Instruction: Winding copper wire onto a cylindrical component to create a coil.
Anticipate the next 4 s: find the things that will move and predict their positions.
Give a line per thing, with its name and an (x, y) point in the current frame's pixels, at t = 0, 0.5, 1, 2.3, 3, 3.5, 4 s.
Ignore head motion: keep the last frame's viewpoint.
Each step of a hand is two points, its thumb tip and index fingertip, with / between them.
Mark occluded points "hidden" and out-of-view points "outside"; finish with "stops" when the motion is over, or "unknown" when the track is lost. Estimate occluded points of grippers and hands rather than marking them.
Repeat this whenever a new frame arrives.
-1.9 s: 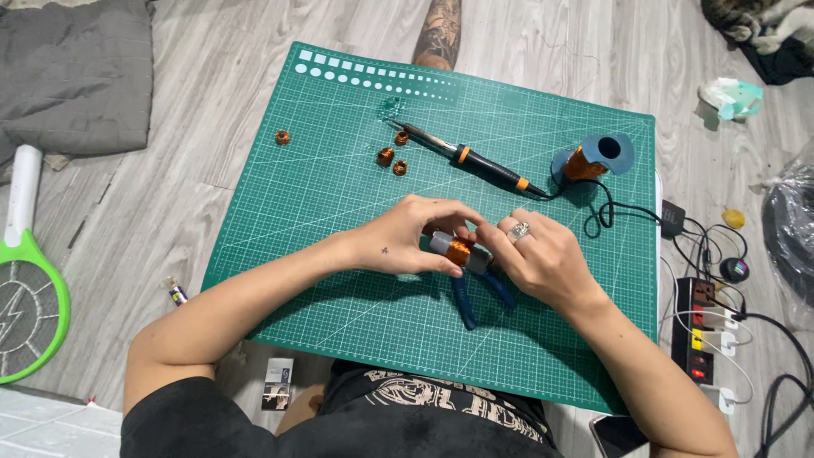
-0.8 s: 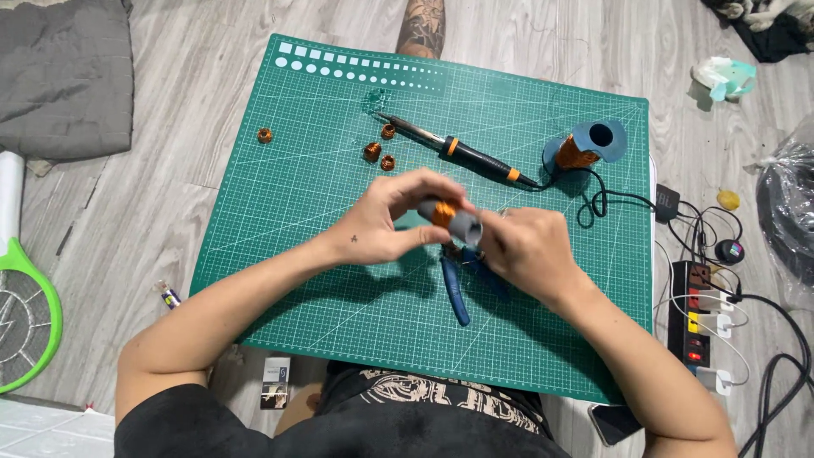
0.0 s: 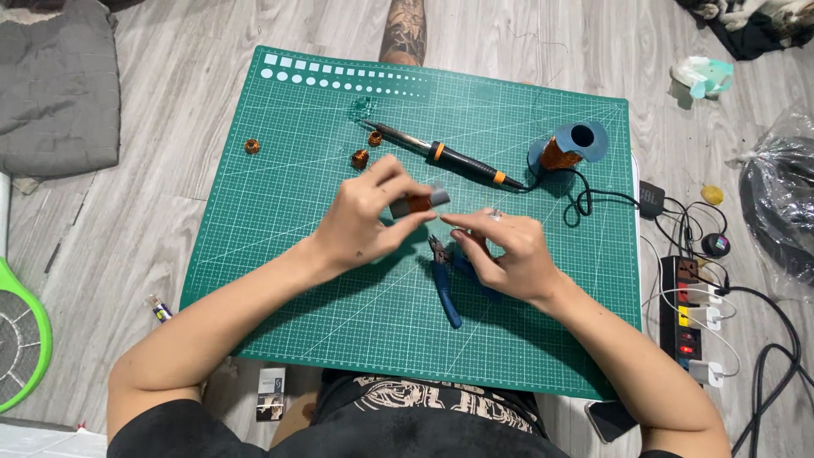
gray plastic tube with copper coil: (420, 202) (429, 213) (442, 286) (438, 252) (420, 194) (436, 219) (433, 221)
left hand: (430, 219)/(429, 195) (430, 228)/(435, 198) (433, 299)/(468, 243) (441, 276)/(448, 249) (428, 213)/(419, 187) (436, 234)/(444, 201) (437, 221)/(443, 211)
right hand: (456, 236)/(444, 217) (463, 233)/(452, 224) (461, 228)/(467, 210) (466, 226)/(483, 236) (454, 234)/(440, 214) (458, 231)/(449, 218) (459, 224)/(453, 200)

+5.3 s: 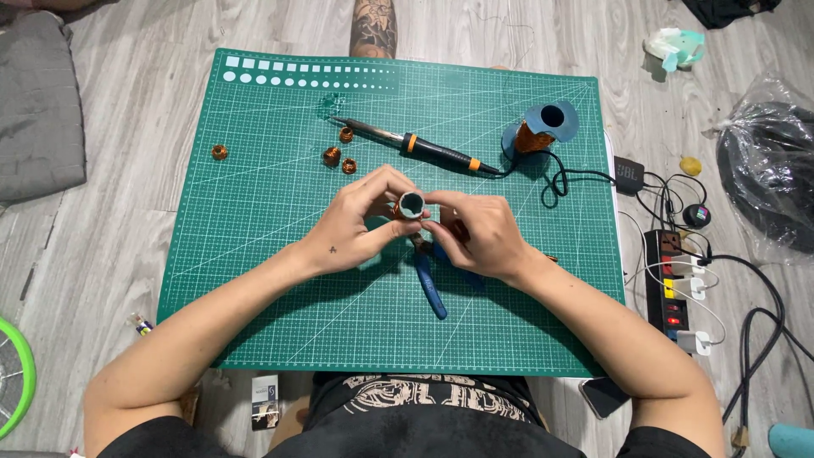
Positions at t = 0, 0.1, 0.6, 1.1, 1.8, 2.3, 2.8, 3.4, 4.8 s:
gray plastic tube with copper coil: (407, 206) (409, 204) (409, 205) (414, 208) (409, 210) (409, 205) (404, 195) (370, 184) (370, 215)
motor armature with copper windings: hidden hidden hidden hidden hidden (482, 247) (478, 235) (472, 222) (461, 213)
left hand: (416, 227)/(416, 201) (415, 224)/(421, 199) (424, 227)/(421, 196) (412, 219)/(430, 191) (412, 226)/(420, 191) (410, 221)/(421, 183) (405, 209)/(415, 172) (372, 196)/(392, 157) (383, 221)/(392, 204)
right hand: (427, 226)/(425, 195) (427, 225)/(428, 198) (425, 230)/(436, 214) (420, 232)/(431, 225) (431, 244)/(448, 224) (471, 259)/(467, 228) (484, 244)/(466, 220) (468, 231)/(459, 201) (451, 223)/(436, 199)

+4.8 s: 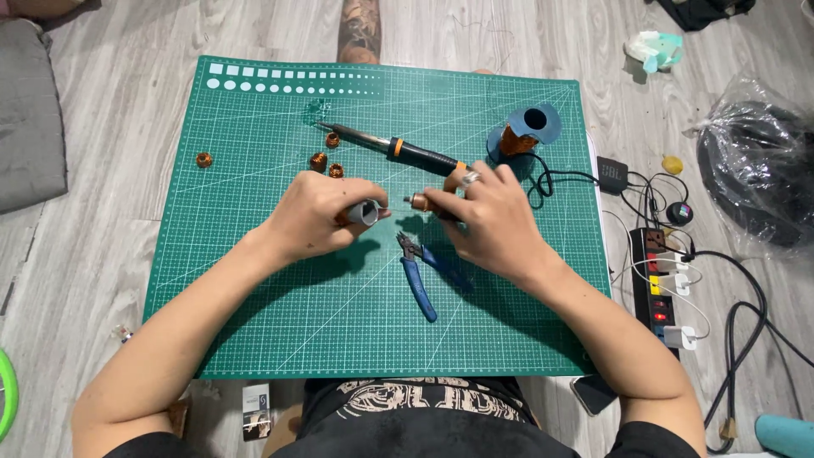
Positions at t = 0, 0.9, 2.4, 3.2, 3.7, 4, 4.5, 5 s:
gray plastic tube with copper coil: (357, 214) (298, 160) (255, 124) (239, 121) (216, 108) (220, 101) (375, 260) (375, 255)
motor armature with copper windings: (449, 210) (436, 224) (458, 200) (478, 188) (473, 213) (469, 216) (483, 248) (483, 248)
left hand: (371, 220)/(380, 202) (316, 156)/(319, 155) (285, 113)/(264, 123) (245, 121)/(236, 121) (238, 101)/(220, 112) (259, 89)/(246, 100) (414, 269)/(397, 257) (411, 253)/(393, 244)
right hand: (439, 220)/(424, 197) (437, 236)/(415, 207) (453, 208)/(450, 177) (467, 204)/(475, 177) (481, 220)/(460, 199) (459, 226)/(454, 175) (390, 278)/(395, 225) (391, 253)/(403, 225)

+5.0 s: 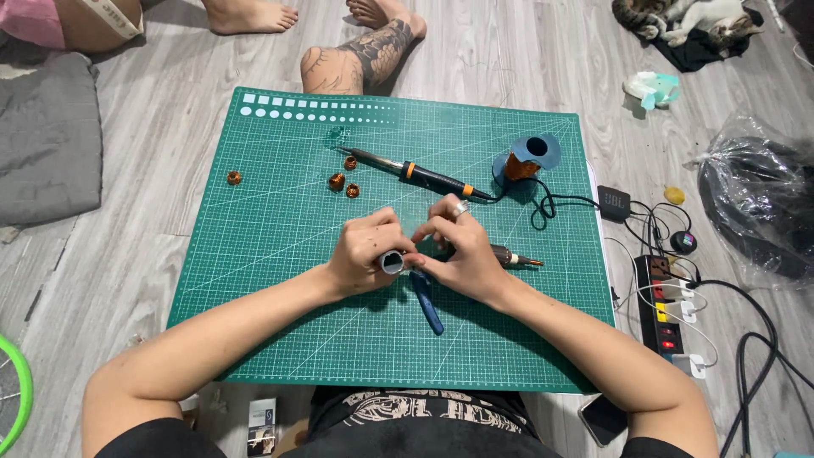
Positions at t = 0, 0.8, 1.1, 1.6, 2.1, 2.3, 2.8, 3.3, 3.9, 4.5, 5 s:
gray plastic tube with copper coil: (390, 262) (389, 274) (387, 272) (383, 260) (402, 250) (417, 254) (427, 254) (431, 258) (425, 249) (405, 204) (420, 228)
left hand: (423, 261)/(407, 252) (427, 278)/(407, 260) (426, 274)/(404, 259) (422, 255)/(400, 249) (428, 263)/(414, 239) (414, 267)/(420, 236) (425, 272)/(436, 245) (423, 274)/(436, 254) (425, 265)/(429, 237) (408, 220)/(402, 195) (414, 239)/(423, 215)
right hand: (405, 262)/(416, 236) (406, 281)/(415, 206) (406, 277)/(403, 213) (405, 268)/(405, 252) (430, 229)/(421, 222) (435, 213)/(439, 211) (442, 209)/(446, 205) (441, 212)/(444, 208) (451, 224)/(432, 216) (444, 226)/(427, 220) (444, 225)/(434, 216)

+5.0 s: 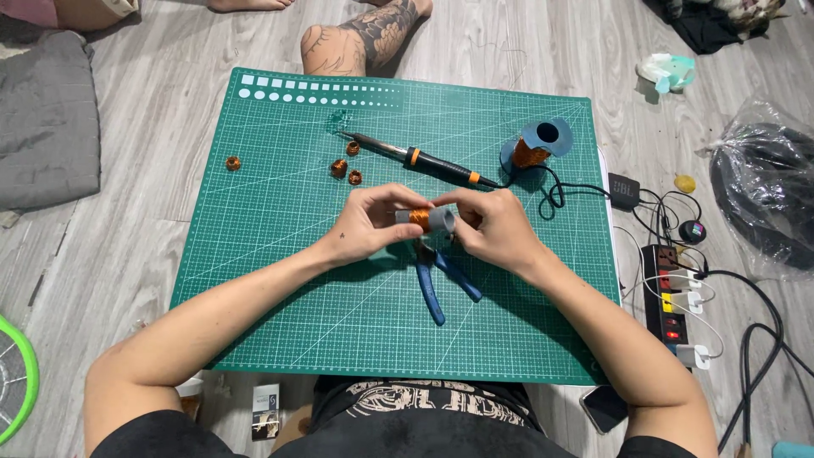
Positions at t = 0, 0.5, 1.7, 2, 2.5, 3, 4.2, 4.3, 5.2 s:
gray plastic tube with copper coil: (424, 219) (431, 220) (434, 232) (422, 194) (423, 204) (421, 217) (373, 171) (373, 170) (375, 186)
left hand: (418, 231)/(427, 205) (427, 239)/(437, 221) (421, 233)/(429, 213) (416, 217)/(414, 196) (407, 204)/(408, 185) (425, 231)/(426, 203) (393, 177)/(398, 156) (391, 174)/(392, 153) (397, 193)/(386, 184)
right hand: (449, 216)/(439, 207) (446, 201)/(454, 197) (449, 209)/(450, 202) (438, 215)/(436, 200) (442, 223)/(434, 213) (438, 224)/(432, 196) (433, 228)/(435, 218) (434, 225)/(433, 217) (476, 263)/(481, 233)

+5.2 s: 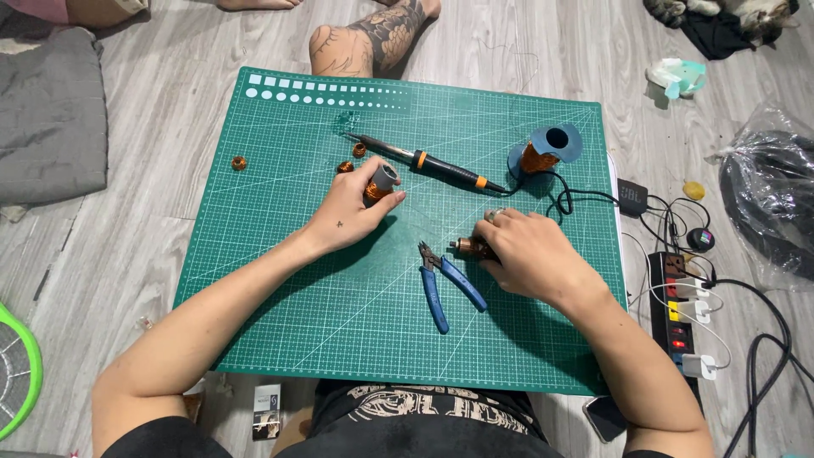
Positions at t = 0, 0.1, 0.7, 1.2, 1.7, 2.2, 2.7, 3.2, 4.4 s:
gray plastic tube with copper coil: (379, 186) (378, 183) (362, 169) (319, 131) (313, 134) (316, 142) (317, 143) (319, 149) (283, 126)
motor armature with copper windings: (496, 251) (496, 246) (497, 205) (486, 226) (490, 233) (488, 233) (488, 231) stops
left hand: (402, 194)/(391, 184) (400, 193)/(389, 182) (366, 178)/(364, 160) (328, 144)/(322, 126) (314, 152)/(308, 133) (316, 157)/(311, 140) (317, 158)/(311, 141) (318, 165)/(312, 146) (285, 140)/(275, 125)
right hand: (481, 265)/(486, 235) (487, 262)/(487, 238) (478, 223)/(481, 179) (475, 240)/(464, 212) (490, 245)/(476, 219) (485, 245)/(474, 220) (491, 238)/(481, 222) stops

